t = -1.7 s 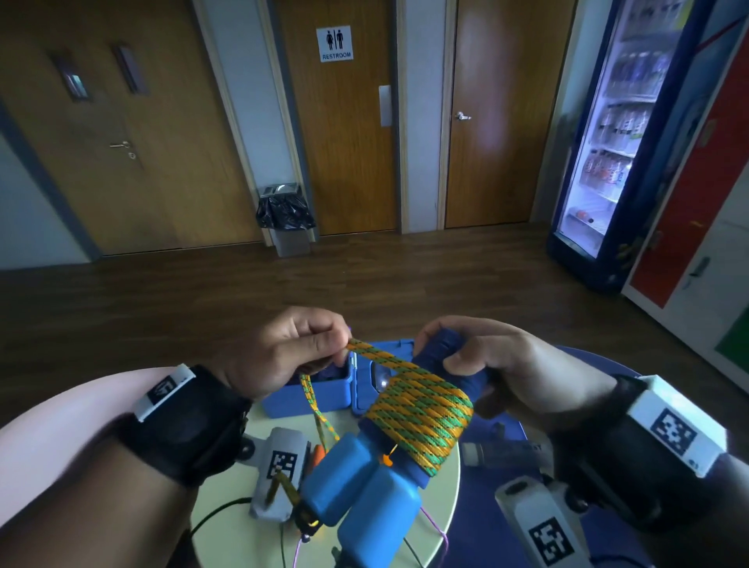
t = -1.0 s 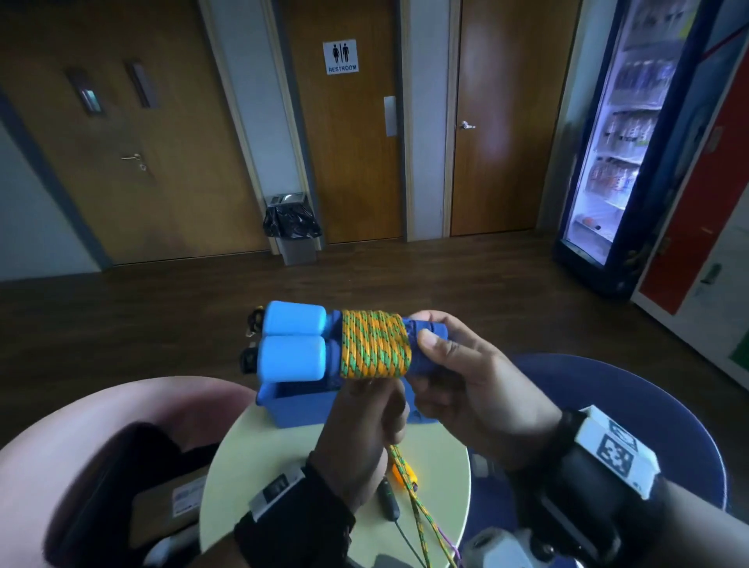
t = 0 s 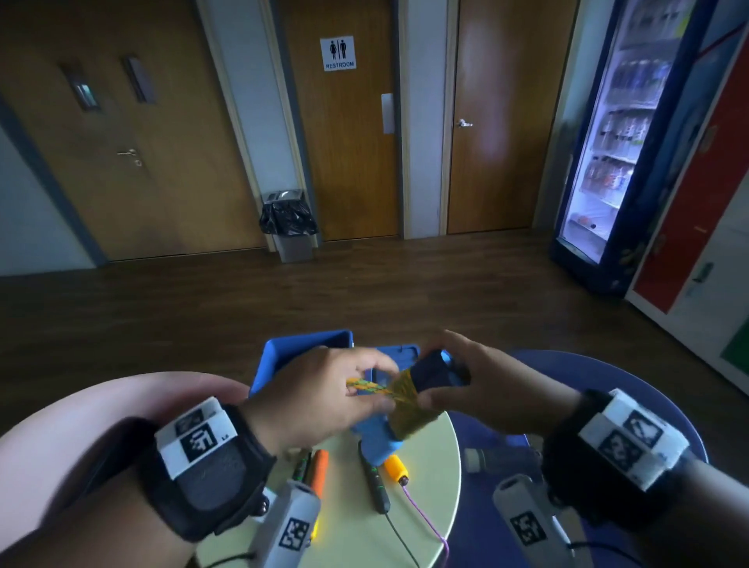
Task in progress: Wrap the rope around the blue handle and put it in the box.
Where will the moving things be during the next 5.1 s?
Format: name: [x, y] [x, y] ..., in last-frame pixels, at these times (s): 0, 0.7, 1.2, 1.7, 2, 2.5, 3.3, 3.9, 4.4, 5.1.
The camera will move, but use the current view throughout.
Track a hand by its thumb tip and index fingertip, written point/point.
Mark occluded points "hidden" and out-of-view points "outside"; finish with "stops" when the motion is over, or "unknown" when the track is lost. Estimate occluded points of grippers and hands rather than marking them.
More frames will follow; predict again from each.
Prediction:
blue-handled jump rope with yellow-green cord: [404, 404] [424, 448] [380, 381] [347, 339] [368, 336] [395, 365] [401, 374] [404, 378] [408, 387] [420, 380]
left hand: [397, 404]/[396, 382] [409, 375]/[405, 387] [419, 381]/[408, 375] [383, 372]/[393, 379] [393, 396]/[408, 415] [403, 398]/[393, 408] [379, 332]/[382, 365] [381, 339]/[368, 375] [361, 352]/[361, 387] [360, 334]/[353, 388]
right hand: [415, 400]/[420, 362] [456, 389]/[428, 377] [437, 350]/[415, 329] [395, 345]/[397, 330] [401, 338]/[413, 324] [386, 374]/[400, 353] [385, 397]/[386, 359] [397, 403]/[392, 330] [420, 405]/[387, 343] [438, 382]/[388, 342]

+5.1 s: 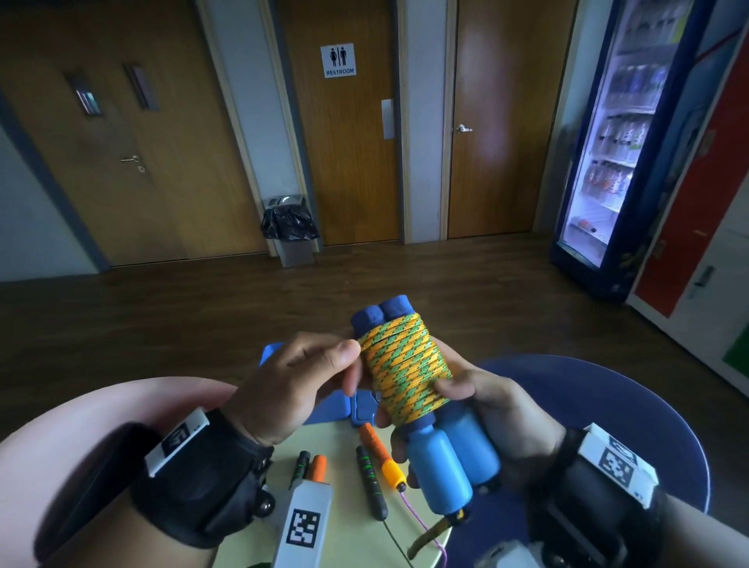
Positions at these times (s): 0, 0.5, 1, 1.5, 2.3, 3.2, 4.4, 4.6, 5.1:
blue-handled jump rope with yellow-green cord: [411, 386] [408, 388] [371, 406] [395, 418] [406, 416] [426, 419] [413, 420] stops
left hand: [351, 341]/[344, 394] [358, 346]/[354, 388] [363, 332]/[381, 358] [384, 348]/[382, 382] [396, 353]/[394, 352] [427, 367]/[418, 362] [399, 361]/[398, 366] [400, 361]/[397, 365] [405, 353]/[408, 350]
right hand: [429, 388]/[380, 348] [423, 381]/[375, 350] [393, 408]/[344, 400] [386, 348]/[359, 388] [408, 339]/[382, 352] [415, 360]/[394, 362] [415, 351]/[379, 353] [410, 352]/[378, 365] [410, 343]/[387, 341]

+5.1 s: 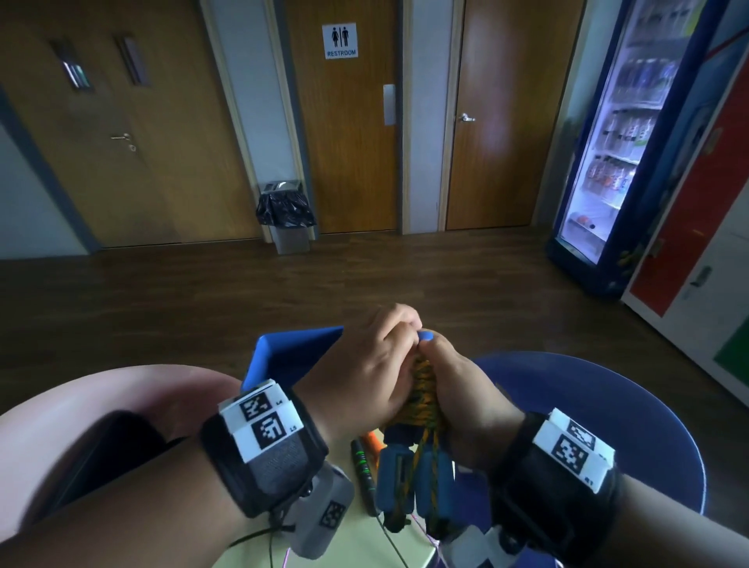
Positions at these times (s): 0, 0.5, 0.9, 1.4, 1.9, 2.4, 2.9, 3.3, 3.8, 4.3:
blue-handled jump rope with yellow-green cord: [418, 419] [412, 435] [382, 445] [279, 429] [175, 398] [207, 375] [270, 360] [275, 356] [276, 366] [296, 367]
left hand: [410, 353]/[413, 350] [407, 373]/[414, 369] [374, 390]/[388, 371] [270, 367]/[276, 361] [184, 331]/[180, 353] [210, 323]/[230, 341] [266, 319]/[273, 329] [244, 313]/[265, 322] [255, 370]/[257, 366] [253, 407]/[253, 397]
right hand: [415, 342]/[390, 339] [414, 363]/[385, 382] [379, 372]/[353, 401] [286, 362]/[260, 387] [157, 362]/[147, 372] [167, 407]/[195, 383] [250, 381]/[270, 363] [311, 356]/[288, 385] [299, 352]/[309, 341] [293, 347]/[294, 338]

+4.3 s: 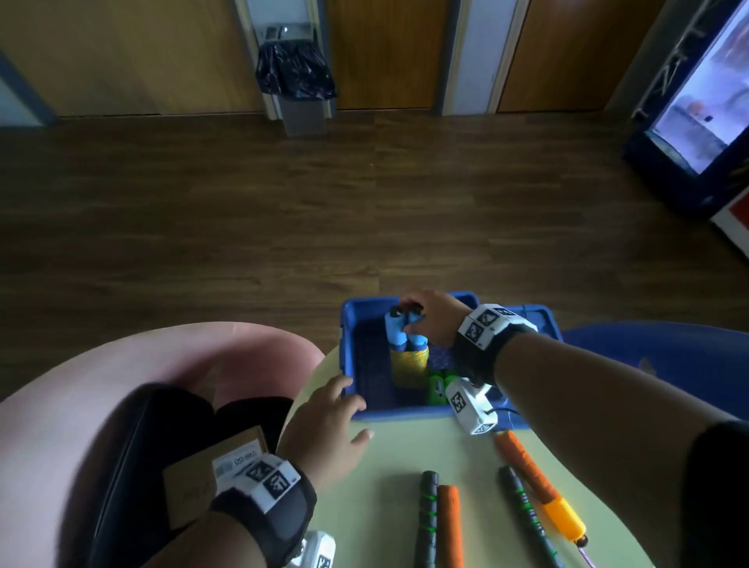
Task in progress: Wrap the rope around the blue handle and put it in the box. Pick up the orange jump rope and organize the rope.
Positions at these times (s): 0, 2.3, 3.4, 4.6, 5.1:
blue-handled jump rope with yellow-green cord: [408, 357] [412, 376] [427, 376] stops
orange-handled jump rope with pink cord: [538, 484] [538, 484] [535, 483] outside outside
left hand: [370, 440]/[362, 415] [374, 444]/[357, 428] outside outside outside
right hand: [405, 330]/[401, 310] [432, 377]/[409, 368] [579, 537]/[575, 518] outside outside

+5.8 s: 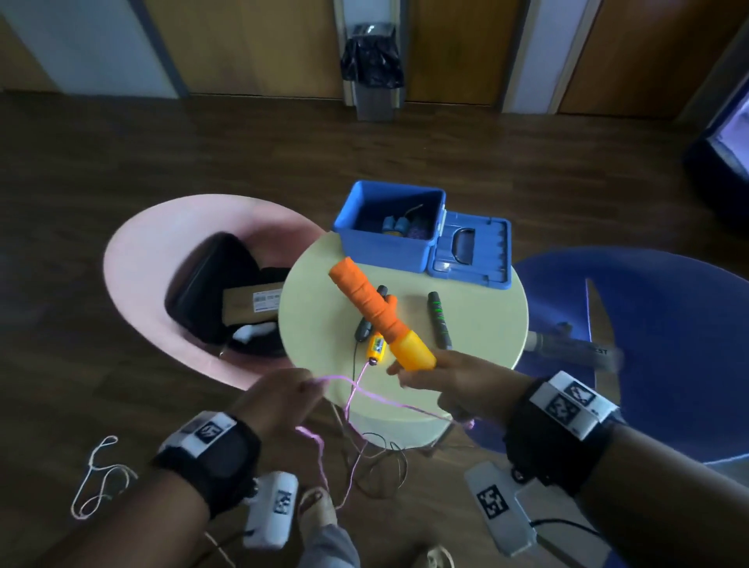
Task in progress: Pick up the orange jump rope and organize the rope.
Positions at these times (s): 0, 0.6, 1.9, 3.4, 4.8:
orange-handled jump rope with pink cord: [383, 316] [480, 209] [413, 317] [516, 280] [488, 298]
left hand: [323, 383]/[300, 405] [223, 421]/[212, 442] [369, 367]/[349, 361] [499, 377]/[496, 365] [492, 265]/[500, 317]
right hand: [395, 376]/[393, 375] [490, 259]/[488, 284] [408, 345]/[404, 361] [521, 317]/[492, 320] [507, 385]/[519, 372]

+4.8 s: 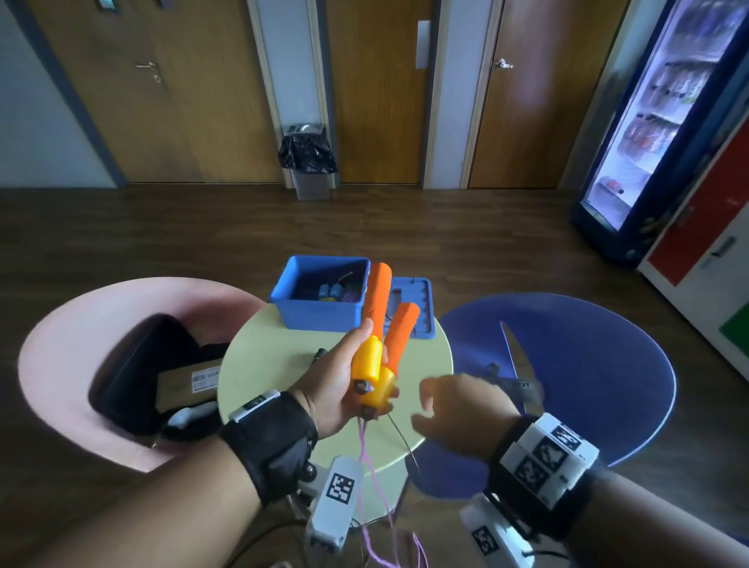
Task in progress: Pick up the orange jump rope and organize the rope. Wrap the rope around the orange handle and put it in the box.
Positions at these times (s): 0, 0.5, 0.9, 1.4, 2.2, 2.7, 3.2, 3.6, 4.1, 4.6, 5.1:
orange-handled jump rope with pink cord: [380, 343] [379, 401] [370, 382] [364, 358] [368, 364] [368, 357] [415, 313] [431, 324] [449, 313] [404, 369] [380, 417]
left hand: [377, 316]/[393, 357] [384, 360]/[395, 409] [360, 351]/[373, 349] [354, 327]/[365, 331] [313, 311]/[358, 339] [313, 302]/[360, 333] [343, 306]/[351, 335] [385, 334]/[390, 365] [393, 364]/[381, 388] [394, 334]/[368, 337] [386, 336]/[370, 345]
right hand: [412, 416]/[423, 404] [403, 420]/[391, 357] [403, 406]/[403, 367] [381, 380]/[385, 338] [391, 381]/[389, 339] [388, 371]/[390, 342] [408, 361]/[407, 347] [426, 342]/[386, 325] [462, 332]/[469, 321] [434, 371]/[434, 354] [412, 418]/[410, 396]

